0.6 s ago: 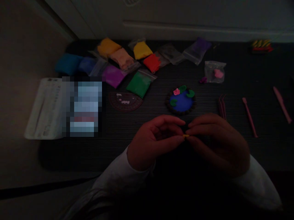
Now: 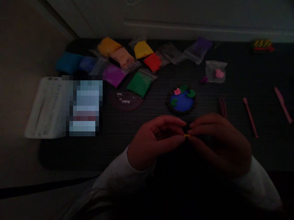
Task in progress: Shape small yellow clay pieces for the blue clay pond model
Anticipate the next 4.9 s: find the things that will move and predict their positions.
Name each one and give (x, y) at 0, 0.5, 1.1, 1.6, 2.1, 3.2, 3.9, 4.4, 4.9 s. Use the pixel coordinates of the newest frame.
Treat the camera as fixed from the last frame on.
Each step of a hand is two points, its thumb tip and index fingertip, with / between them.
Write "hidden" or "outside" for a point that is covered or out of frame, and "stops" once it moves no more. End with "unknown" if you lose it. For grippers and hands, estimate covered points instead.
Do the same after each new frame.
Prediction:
left hand: (186, 140)/(186, 125) (184, 138)/(184, 123) (187, 140)/(185, 124) (186, 138)/(186, 124) (186, 140)/(186, 123) (182, 135)/(181, 118) (183, 135)/(181, 119) stops

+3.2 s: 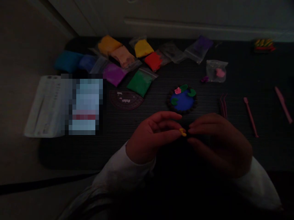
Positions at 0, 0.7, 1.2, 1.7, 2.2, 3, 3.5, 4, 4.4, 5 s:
small yellow clay piece: (183, 132) (185, 131) (187, 130) (187, 130) (188, 132) (188, 133) (186, 132) (188, 134) (189, 132) (191, 134)
left hand: (182, 134)/(181, 117) (184, 134)/(182, 118) (185, 133)/(182, 118) (185, 135)/(183, 119) (185, 134)/(183, 119) (185, 135)/(184, 119) (185, 134)/(185, 120) (185, 134)/(187, 120) (183, 141)/(188, 121) (184, 142)/(190, 123)

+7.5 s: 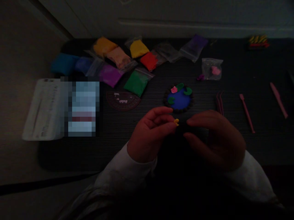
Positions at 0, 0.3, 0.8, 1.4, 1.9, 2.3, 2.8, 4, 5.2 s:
small yellow clay piece: (176, 122) (184, 125) (184, 126) (184, 127) (185, 127) (186, 128) (185, 128) (187, 130) (188, 132)
left hand: (175, 126)/(172, 112) (181, 129)/(178, 114) (183, 129)/(180, 115) (183, 131)/(180, 116) (183, 131)/(178, 115) (185, 133)/(180, 116) (184, 132)/(180, 117) (184, 136)/(187, 126) (184, 140)/(188, 134)
right hand: (187, 137)/(190, 126) (186, 136)/(188, 128) (187, 136)/(187, 131) (187, 138)/(187, 133) (189, 137)/(189, 130) (190, 136)/(189, 130) (189, 135)/(189, 130) (191, 137)/(189, 128) (191, 136)/(188, 131)

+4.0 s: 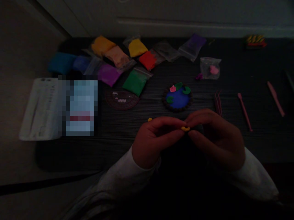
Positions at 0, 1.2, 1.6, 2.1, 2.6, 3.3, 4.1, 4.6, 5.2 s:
small yellow clay piece: (185, 129) (187, 130) (186, 133) (185, 134) (186, 135) (187, 137) (198, 138) (205, 139) (203, 136)
left hand: (183, 134)/(185, 125) (183, 138)/(186, 132) (185, 140)/(184, 129) (183, 139)/(183, 121) (132, 124)/(129, 116) (173, 131)/(177, 126) (178, 124)/(181, 122) (171, 122)/(176, 121) (170, 120)/(175, 122)
right hand: (190, 136)/(188, 127) (189, 135)/(186, 130) (191, 134)/(186, 133) (189, 139)/(185, 134) (191, 127)/(189, 126) (186, 140)/(191, 139) (193, 136)/(192, 125) (195, 141)/(196, 143) (192, 143)/(200, 140)

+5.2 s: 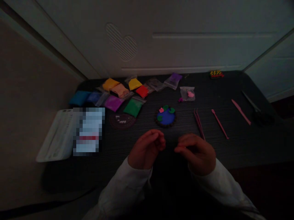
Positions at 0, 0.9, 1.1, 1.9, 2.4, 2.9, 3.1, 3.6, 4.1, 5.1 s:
small yellow clay piece: (184, 144) (181, 140) (180, 141) (176, 147) (170, 144) (169, 142) stops
left hand: (158, 134)/(162, 135) (162, 137)/(166, 138) (162, 137)/(166, 137) (171, 146)/(174, 147) (170, 145)/(172, 145) (170, 145)/(171, 145) (169, 144)/(169, 144) (169, 143)/(168, 142) (170, 144)/(169, 145) (170, 145)/(168, 144)
right hand: (176, 151)/(180, 147) (181, 144)/(178, 133) (177, 150)/(179, 146) (174, 152)/(176, 147) (175, 149)/(172, 144) (174, 149)/(171, 143) (174, 149)/(171, 147) (177, 148)/(174, 144) (173, 148)/(169, 142) (174, 149)/(169, 143)

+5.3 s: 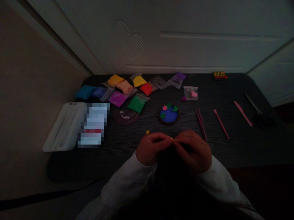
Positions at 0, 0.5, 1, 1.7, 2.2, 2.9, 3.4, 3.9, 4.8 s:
right hand: (178, 146)/(175, 142) (178, 144)/(173, 139) (175, 145)/(174, 140) (178, 143)/(173, 136) (176, 145)/(172, 136) (180, 141)/(177, 138) (177, 142)/(173, 137) (178, 143)/(178, 141) (192, 132)/(192, 134)

